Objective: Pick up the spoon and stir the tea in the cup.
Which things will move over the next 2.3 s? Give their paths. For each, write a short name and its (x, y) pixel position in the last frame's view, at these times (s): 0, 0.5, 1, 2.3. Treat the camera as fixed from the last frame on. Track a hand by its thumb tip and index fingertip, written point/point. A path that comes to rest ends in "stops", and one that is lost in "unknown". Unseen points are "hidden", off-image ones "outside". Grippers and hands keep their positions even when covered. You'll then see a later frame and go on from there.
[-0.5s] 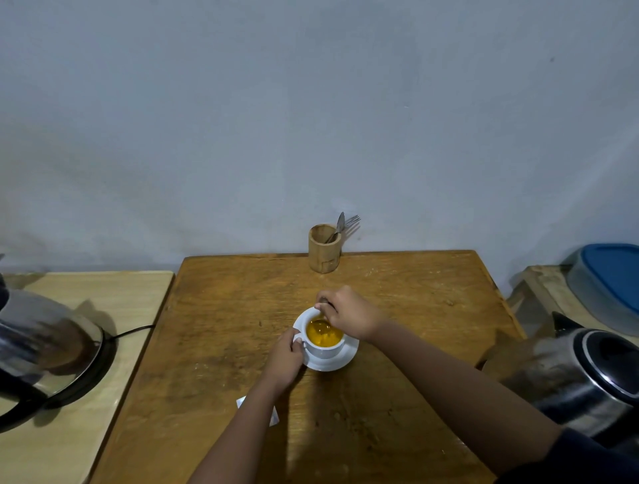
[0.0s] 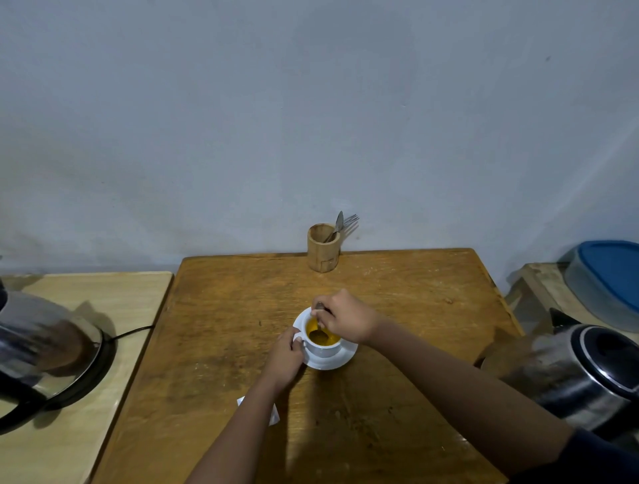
metal spoon: (321, 321) (329, 314) (330, 302) (383, 341)
right hand: (314, 310)/(314, 315) (323, 300)/(322, 302) (329, 292)/(327, 295) (390, 361)/(391, 355)

